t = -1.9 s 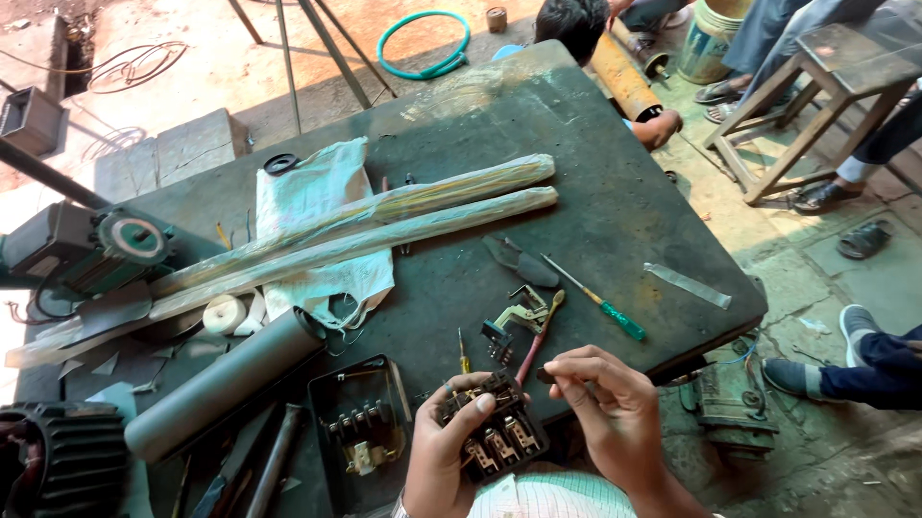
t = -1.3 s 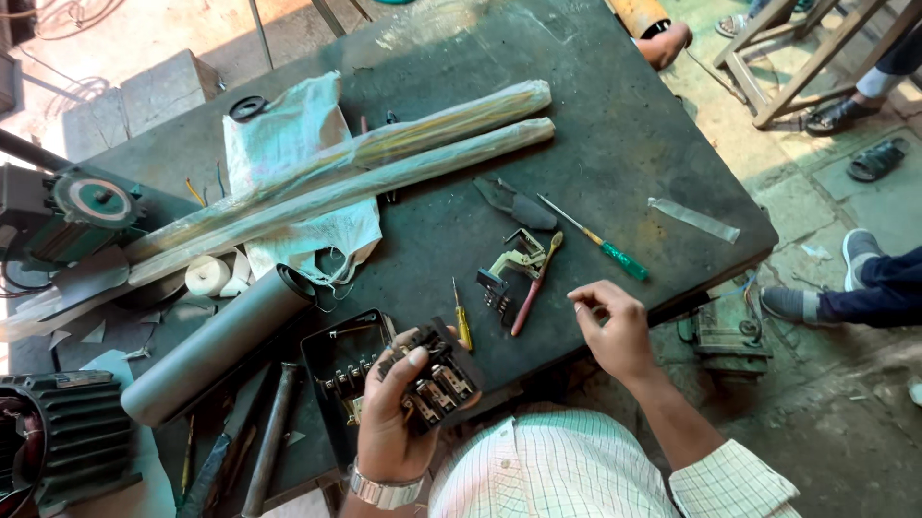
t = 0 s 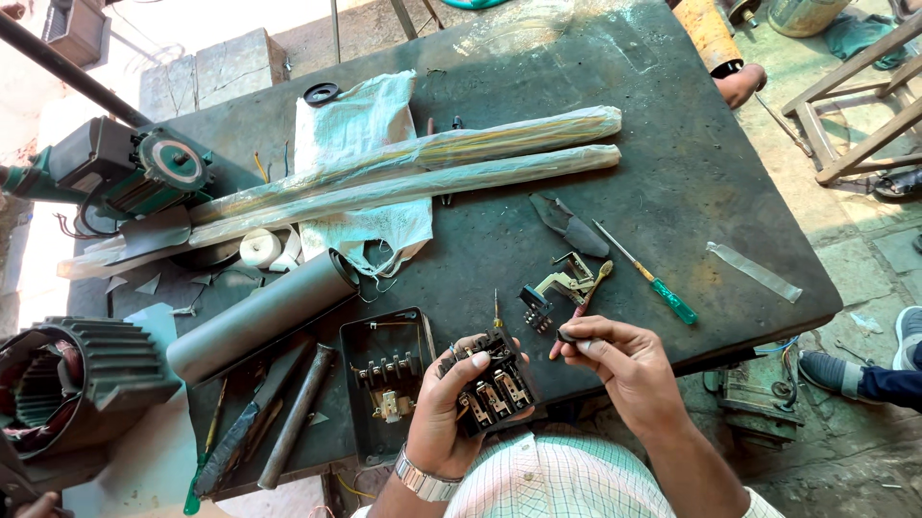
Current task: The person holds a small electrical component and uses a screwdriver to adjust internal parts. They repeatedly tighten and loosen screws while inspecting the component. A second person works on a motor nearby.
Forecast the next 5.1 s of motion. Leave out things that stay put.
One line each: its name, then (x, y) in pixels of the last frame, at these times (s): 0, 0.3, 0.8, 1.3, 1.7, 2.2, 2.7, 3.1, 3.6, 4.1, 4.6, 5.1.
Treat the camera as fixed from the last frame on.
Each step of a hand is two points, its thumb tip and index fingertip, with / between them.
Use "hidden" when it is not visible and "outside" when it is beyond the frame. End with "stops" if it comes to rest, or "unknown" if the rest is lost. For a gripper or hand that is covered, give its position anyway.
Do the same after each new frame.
black electrical contactor block: (490, 386) (496, 386) (504, 371) (510, 390) (510, 390) (518, 390) (521, 397) (523, 399) (527, 399) (526, 397) (526, 393) (519, 390)
small folded sandpaper piece: (568, 337) (568, 342) (567, 349) (526, 370) hidden hidden hidden hidden hidden hidden hidden hidden
left hand: (481, 355)/(496, 340) (487, 358)/(491, 337) (443, 341)/(494, 309) (482, 355)/(534, 338) (485, 357)/(536, 341) (492, 357)/(538, 342) (495, 363)/(546, 350) (497, 365)/(549, 352) (502, 364)/(553, 351) (506, 365)/(553, 352) (502, 359)/(546, 345) (496, 359)/(540, 341)
right hand: (584, 346)/(568, 330) (581, 359)/(571, 338) (585, 356)/(575, 345) (537, 389)/(529, 377) (532, 391)/(521, 373) (543, 394)/(530, 382) (547, 404)/(534, 387) (548, 408)/(537, 391) (549, 403)/(541, 387) (546, 403)/(538, 387) (544, 402)/(534, 383) (537, 401)/(530, 383)

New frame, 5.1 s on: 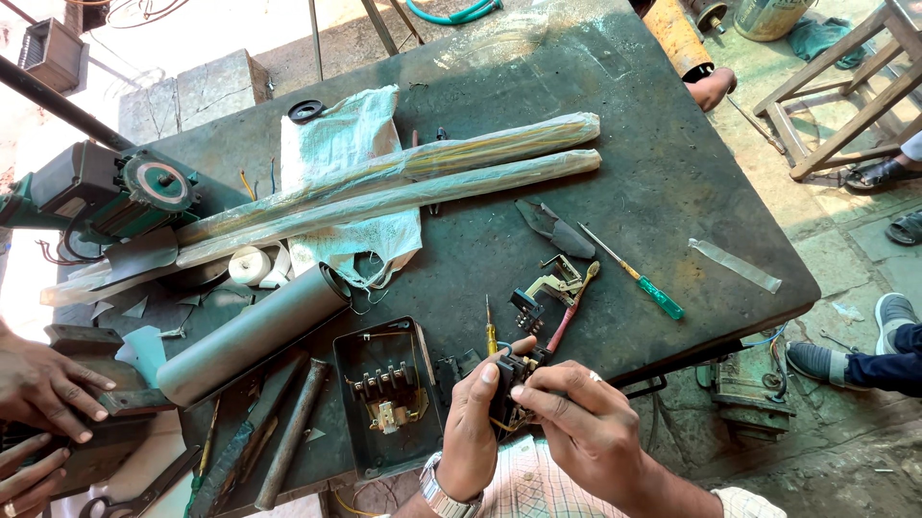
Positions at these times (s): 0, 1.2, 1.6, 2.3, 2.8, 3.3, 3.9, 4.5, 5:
black electrical contactor block: (513, 394) (511, 393) (527, 384) (567, 376) (546, 396) (560, 384) (572, 379) (494, 404) (487, 413)
left hand: (488, 364)/(531, 345) (484, 368)/(524, 346) (500, 360)/(535, 336) (537, 357)/(560, 330) (515, 378)/(542, 349) (534, 369)/(558, 342) (546, 363)/(562, 339) (470, 384)/(493, 363) (465, 388)/(492, 371)
right hand: (530, 403)/(523, 385) (537, 394)/(524, 384) (552, 377)/(542, 370) (589, 369)/(586, 360) (565, 400)/(563, 391) (581, 385)/(573, 381) (588, 370)/(583, 370) (515, 400)/(500, 395) (496, 412)/(486, 408)

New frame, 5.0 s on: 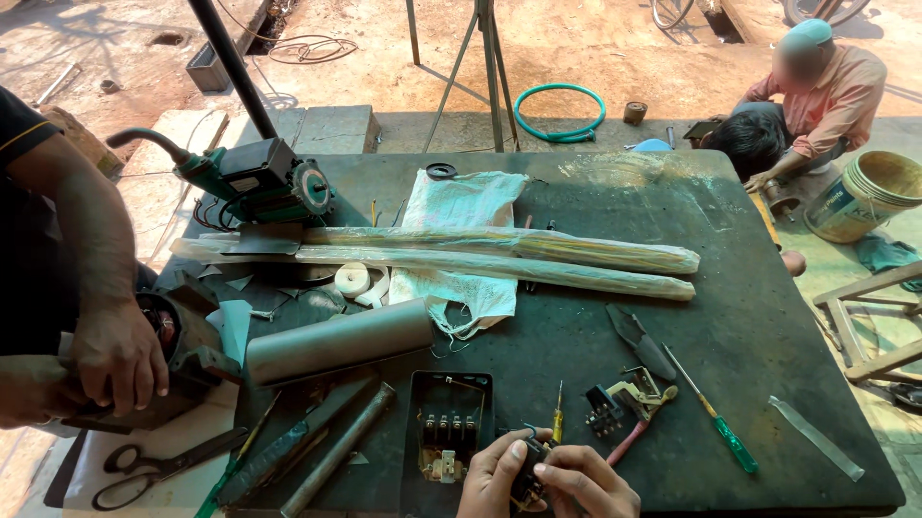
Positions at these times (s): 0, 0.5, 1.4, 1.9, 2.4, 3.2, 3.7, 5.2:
black electrical contactor block: (530, 475) (585, 475) (577, 464) (569, 468) (564, 464) (574, 462) (571, 468) (581, 471)
left hand: (518, 440)/(544, 436) (580, 442)/(590, 429) (571, 439)/(581, 425) (562, 445)/(571, 427) (556, 437)/(568, 427) (567, 435)/(579, 427) (564, 442)/(574, 427) (576, 447)/(580, 429)
right hand: (545, 474)/(542, 464) (596, 467)/(599, 459) (592, 464)/(590, 457) (585, 471)/(586, 463) (584, 471)/(586, 464) (593, 467)/(594, 463) (589, 466)/(595, 464) (594, 474)/(599, 466)

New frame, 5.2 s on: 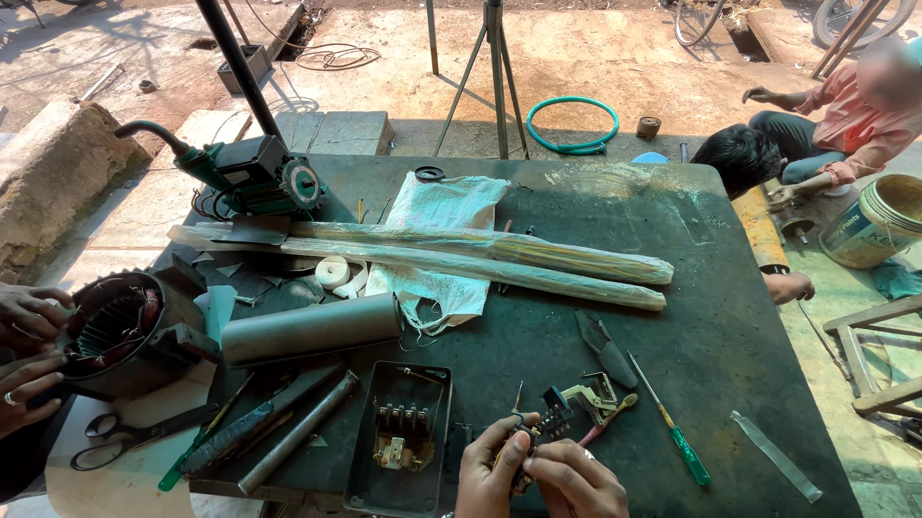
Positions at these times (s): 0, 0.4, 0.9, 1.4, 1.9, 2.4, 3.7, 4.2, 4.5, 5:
black electrical contactor block: (526, 460) (524, 458) (523, 459) (528, 456) (527, 468) (526, 469) (542, 453) (546, 441) (544, 440) (537, 451)
small folded sandpaper piece: hidden hidden hidden hidden (542, 444) (522, 438) hidden hidden hidden hidden
left hand: (521, 436)/(532, 422) (519, 433)/(531, 421) (522, 435)/(530, 419) (525, 433)/(539, 422) (491, 409)/(552, 422) (498, 416)/(548, 423) (532, 432)/(551, 401) (542, 425)/(558, 396) (541, 428)/(553, 397) (537, 436)/(546, 398)
right hand: (533, 463)/(537, 454) (535, 460)/(537, 456) (535, 459)/(539, 455) (542, 461)/(542, 455) (554, 457)/(557, 446) (535, 449)/(532, 435) (554, 454)/(559, 443) (562, 449)/(567, 440) (559, 451)/(563, 443) (550, 456)/(558, 451)

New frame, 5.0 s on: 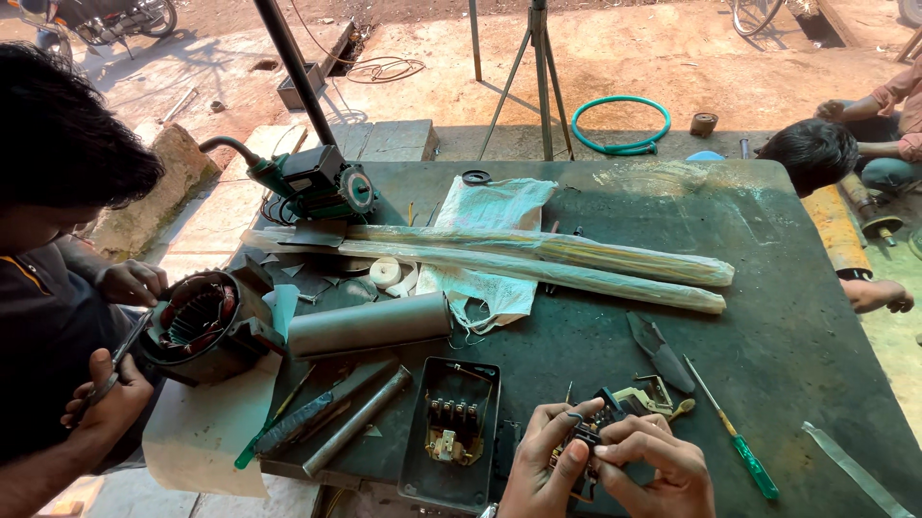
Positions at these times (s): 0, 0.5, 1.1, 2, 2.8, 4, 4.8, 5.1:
black electrical contactor block: (581, 453) (575, 453) (569, 450) (564, 440) (575, 448) (559, 442) stops
left hand: (580, 438)/(589, 400) (576, 444)/(582, 402) (570, 440)/(579, 406) (571, 429)/(577, 398) (571, 425)/(582, 404) (552, 420)/(561, 392) (560, 420)/(569, 393) (559, 422)/(572, 397)
right hand: (594, 459)/(603, 454) (591, 462)/(598, 456) (584, 462)/(591, 455) (580, 450)/(585, 440) (587, 449)/(590, 440) (568, 442)/(572, 433) (576, 446)/(579, 435) (575, 446)/(579, 438)

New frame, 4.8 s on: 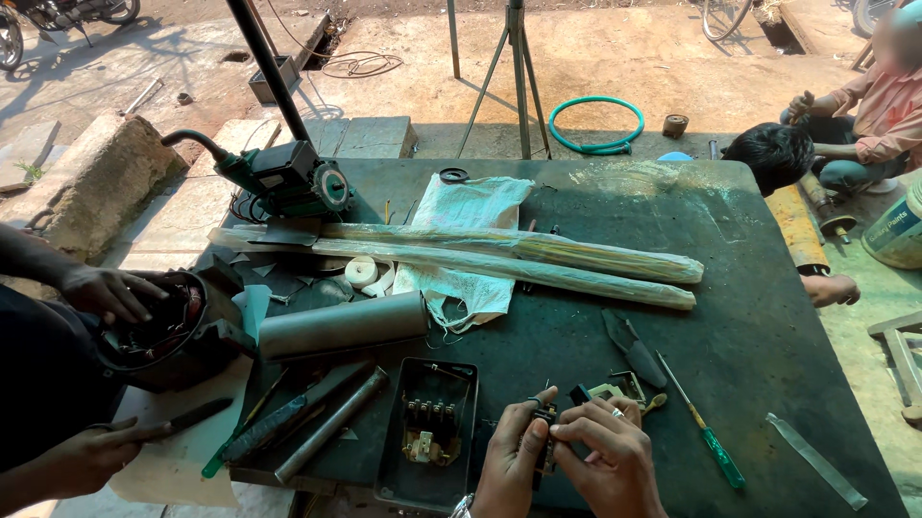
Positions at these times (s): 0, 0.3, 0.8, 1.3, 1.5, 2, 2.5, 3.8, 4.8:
black electrical contactor block: (545, 439) (548, 441) (547, 440) (543, 443) (551, 447) (587, 472) (696, 517) (652, 457) (596, 463)
small folded sandpaper piece: hidden hidden hidden (626, 411) (627, 417) (660, 420) (756, 487) (690, 470) (622, 466)
left hand: (543, 418)/(551, 391) (542, 420)/(554, 395) (541, 425)/(552, 400) (516, 401)/(557, 395) (511, 395)/(573, 393) (551, 396)/(629, 415) (677, 423)/(753, 460) (660, 434)/(669, 407) (600, 447)/(598, 403)
right hand: (559, 443)/(562, 432) (558, 443)/(562, 435) (556, 445)/(558, 434) (616, 419)/(621, 397) (623, 427)/(625, 406) (650, 449)/(662, 421) (742, 496)/(771, 466) (668, 463)/(682, 448) (608, 470)/(617, 452)

